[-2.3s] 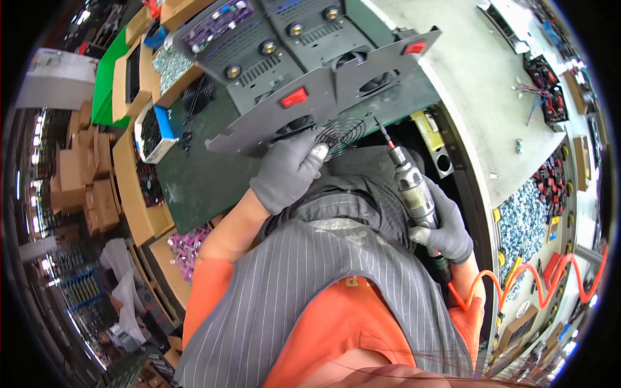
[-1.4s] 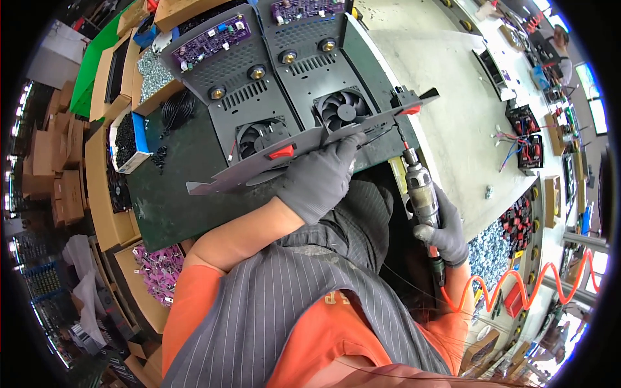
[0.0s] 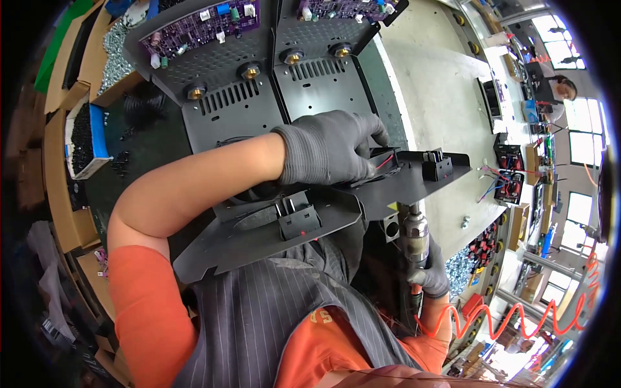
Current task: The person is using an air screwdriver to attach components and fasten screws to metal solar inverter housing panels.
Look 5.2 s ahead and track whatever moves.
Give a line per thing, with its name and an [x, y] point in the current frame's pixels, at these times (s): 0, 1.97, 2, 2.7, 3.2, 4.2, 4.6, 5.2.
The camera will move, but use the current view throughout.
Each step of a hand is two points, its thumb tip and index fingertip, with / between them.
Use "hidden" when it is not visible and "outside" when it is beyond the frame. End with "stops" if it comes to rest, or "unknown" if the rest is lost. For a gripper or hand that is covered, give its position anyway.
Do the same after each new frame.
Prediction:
air screwdriver with orange coiled hose: [414, 242] [369, 229] [368, 227] [351, 239] [355, 234] [351, 242] [340, 276] [343, 274]
grey metal inverter housing with red switch: [335, 102] [327, 128] [334, 98] stops
black cooling fan: [374, 163] [385, 151] [375, 162] stops
left hand: [373, 169]/[377, 142] [367, 116]/[377, 106] [369, 111]/[383, 101] [324, 155]/[338, 137] [112, 175]/[114, 157] [160, 220]/[158, 215] [282, 215]/[296, 208] [313, 209]/[321, 200]
right hand: [413, 279]/[406, 228] [362, 259]/[369, 213] [360, 257]/[367, 211] [343, 272]/[349, 219] [348, 260]/[351, 222] [346, 269]/[348, 229] [341, 311]/[335, 259] [342, 312]/[335, 262]

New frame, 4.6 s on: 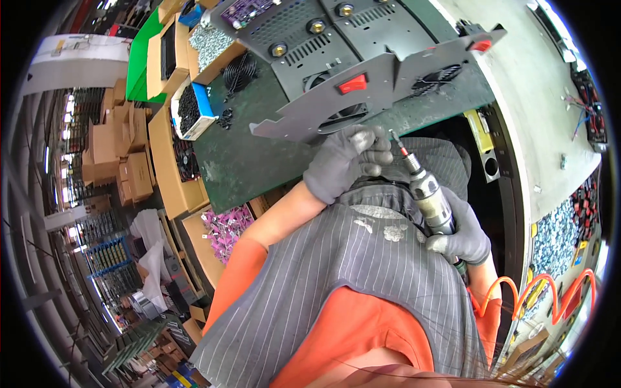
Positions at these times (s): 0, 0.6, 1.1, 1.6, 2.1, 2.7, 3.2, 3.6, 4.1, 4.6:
air screwdriver with orange coiled hose: [433, 204] [437, 203] [450, 180] [443, 173] [448, 173] [441, 184] [438, 177] [434, 179] [436, 183] [438, 205]
left hand: [366, 131]/[382, 130] [393, 121]/[404, 120] [426, 64]/[432, 17] [414, 70]/[392, 54] [434, 68]/[418, 52] [245, 92]/[249, 78] [237, 126]/[233, 135] [240, 139]/[232, 145] [311, 188]/[317, 176] [397, 123]/[403, 108]
right hand: [432, 245]/[428, 188] [434, 248]/[429, 193] [449, 221]/[441, 167] [439, 212]/[434, 159] [445, 213]/[435, 160] [435, 209]/[436, 171] [431, 207]/[434, 172] [426, 204]/[430, 172] [427, 209]/[430, 177] [429, 246]/[431, 198]

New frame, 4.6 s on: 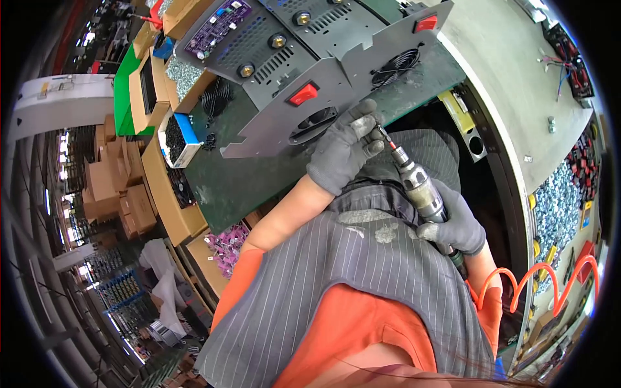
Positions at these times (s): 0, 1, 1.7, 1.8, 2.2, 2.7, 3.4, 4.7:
air screwdriver with orange coiled hose: [424, 195] [426, 169] [415, 151] [426, 163] [425, 165] [424, 165] [415, 193] [449, 156]
left hand: [369, 120]/[373, 105] [395, 216]/[415, 163] [360, 56]/[381, 51] [298, 43]/[324, 12] [215, 144]/[211, 138] [214, 122]/[209, 125] [342, 137]/[359, 137] [403, 202]/[407, 160]
right hand: [420, 237]/[417, 188] [423, 203]/[419, 159] [414, 183]/[410, 143] [424, 194]/[418, 153] [423, 192]/[420, 157] [418, 191]/[420, 155] [414, 235]/[408, 184] [446, 186]/[444, 146]

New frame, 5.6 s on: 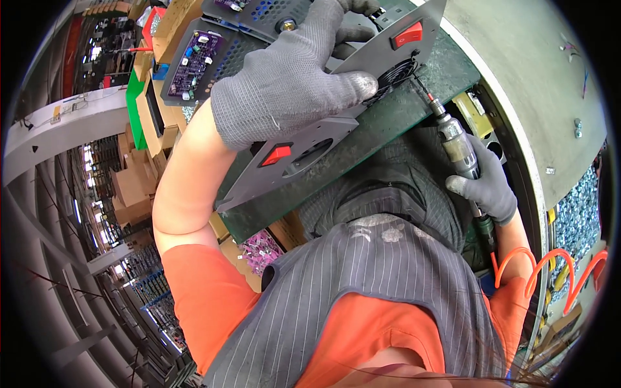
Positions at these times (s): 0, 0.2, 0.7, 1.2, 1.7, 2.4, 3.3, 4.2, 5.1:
air screwdriver with orange coiled hose: [460, 150] [461, 147] [459, 160] [451, 164] [456, 159] [385, 208] [350, 204] [395, 219] [441, 188]
grey metal inverter housing with red switch: [364, 44] [369, 47] [338, 35] stops
grey metal inverter housing with red switch: [262, 141] [262, 141] [262, 141] [293, 92] [287, 88] stops
black wire fan grille: hidden hidden hidden hidden hidden hidden [212, 125] [301, 193] [352, 130]
left hand: [403, 75]/[374, 5] [408, 77]/[383, 3] [224, 83]/[218, 62] [305, 135]/[296, 124] [228, 152]/[226, 145] [244, 154]/[249, 144] [249, 135]/[233, 116] [287, 199]/[301, 177] [344, 163]/[343, 136]
right hand: [451, 186]/[454, 136] [452, 179]/[457, 132] [450, 194]/[457, 145] [440, 187]/[446, 149] [446, 181]/[453, 145] [385, 254]/[383, 196] [355, 252]/[348, 191] [395, 267]/[393, 204] [434, 243]/[436, 168]

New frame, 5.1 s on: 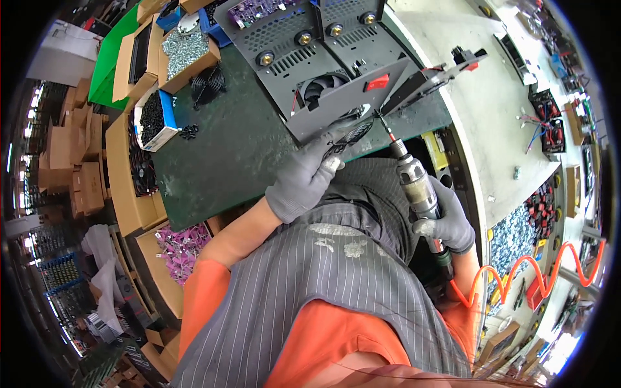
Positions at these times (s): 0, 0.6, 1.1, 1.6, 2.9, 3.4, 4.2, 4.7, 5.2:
air screwdriver with orange coiled hose: [419, 192] [421, 177] [420, 180] [431, 187] [416, 197] [372, 198] [382, 201] [353, 213] [357, 222]
black cooling fan: [323, 89] [323, 89] [324, 97] [338, 105] [332, 108] [320, 105] [320, 112] stops
black wire fan grille: [349, 133] [348, 120] stops
left hand: [338, 157]/[346, 132] [289, 153]/[294, 151] [319, 83]/[308, 73] [348, 110]/[356, 90] [329, 125]/[340, 106] [314, 114]/[319, 104] [200, 124]/[196, 123] [266, 160]/[277, 149] [287, 175]/[305, 154]
right hand: [415, 234]/[411, 180] [421, 216]/[413, 169] [421, 218]/[413, 173] [432, 222]/[423, 185] [412, 228]/[409, 188] [369, 232]/[365, 188] [378, 227]/[378, 194] [350, 252]/[342, 207] [356, 262]/[349, 218]

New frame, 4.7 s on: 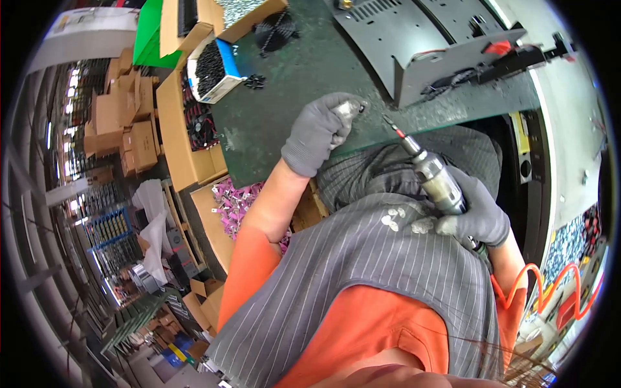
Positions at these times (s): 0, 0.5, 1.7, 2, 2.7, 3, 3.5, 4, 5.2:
air screwdriver with orange coiled hose: [442, 187] [445, 198] [470, 190] [470, 189] [466, 180] [476, 194] [462, 180] [444, 185] [449, 181]
grey metal inverter housing with red switch: [408, 39] [408, 39] [382, 35] [378, 33] [381, 31] [406, 40] [406, 40] [406, 40] [397, 42]
left hand: [350, 115]/[363, 104] [374, 135]/[395, 113] [430, 110]/[387, 62] [413, 103]/[396, 68] [415, 102]/[406, 83] [360, 101]/[353, 61] [259, 91]/[252, 87] [350, 103]/[359, 100] [400, 112]/[405, 88]
right hand: [435, 231]/[431, 179] [438, 243]/[436, 192] [465, 229]/[461, 182] [466, 233]/[459, 180] [460, 228]/[449, 178] [473, 237]/[466, 180] [454, 203]/[454, 166] [439, 229]/[436, 178] [441, 213]/[444, 170]

